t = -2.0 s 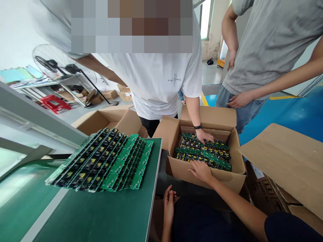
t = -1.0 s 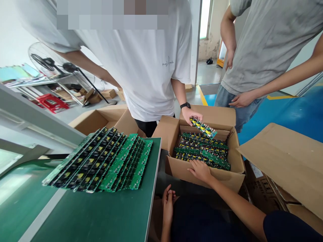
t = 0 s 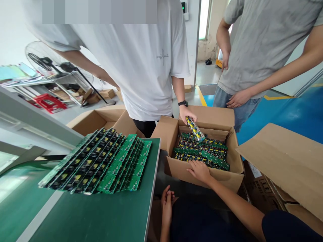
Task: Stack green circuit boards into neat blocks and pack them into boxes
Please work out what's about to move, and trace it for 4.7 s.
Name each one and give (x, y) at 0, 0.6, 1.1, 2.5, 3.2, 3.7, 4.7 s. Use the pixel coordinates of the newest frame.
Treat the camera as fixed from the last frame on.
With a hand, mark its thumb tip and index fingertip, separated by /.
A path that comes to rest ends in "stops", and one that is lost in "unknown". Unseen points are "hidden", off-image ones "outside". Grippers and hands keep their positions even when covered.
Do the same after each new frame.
green circuit board strip with yellow and black components: (212, 158) (212, 158) (212, 158) (208, 154) (212, 148) (213, 142) (216, 145)
right hand: (188, 168)/(189, 162) (187, 169)/(189, 162) (188, 169)/(189, 163) (211, 158)/(212, 154) (216, 152)/(213, 145) (218, 146)/(216, 143) (193, 172)/(195, 167)

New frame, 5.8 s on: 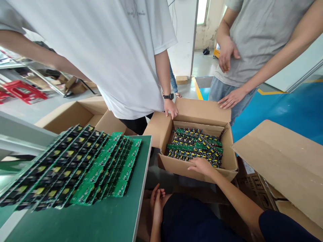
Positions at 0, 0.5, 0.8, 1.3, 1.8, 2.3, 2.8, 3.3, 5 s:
left hand: (159, 188)/(159, 185) (159, 188)/(158, 185) (159, 188)/(158, 185) (158, 189)/(158, 185) (158, 189)/(158, 185) (158, 189)/(158, 185) (158, 189)/(158, 185) (156, 189)/(156, 185) outside/(106, 234)

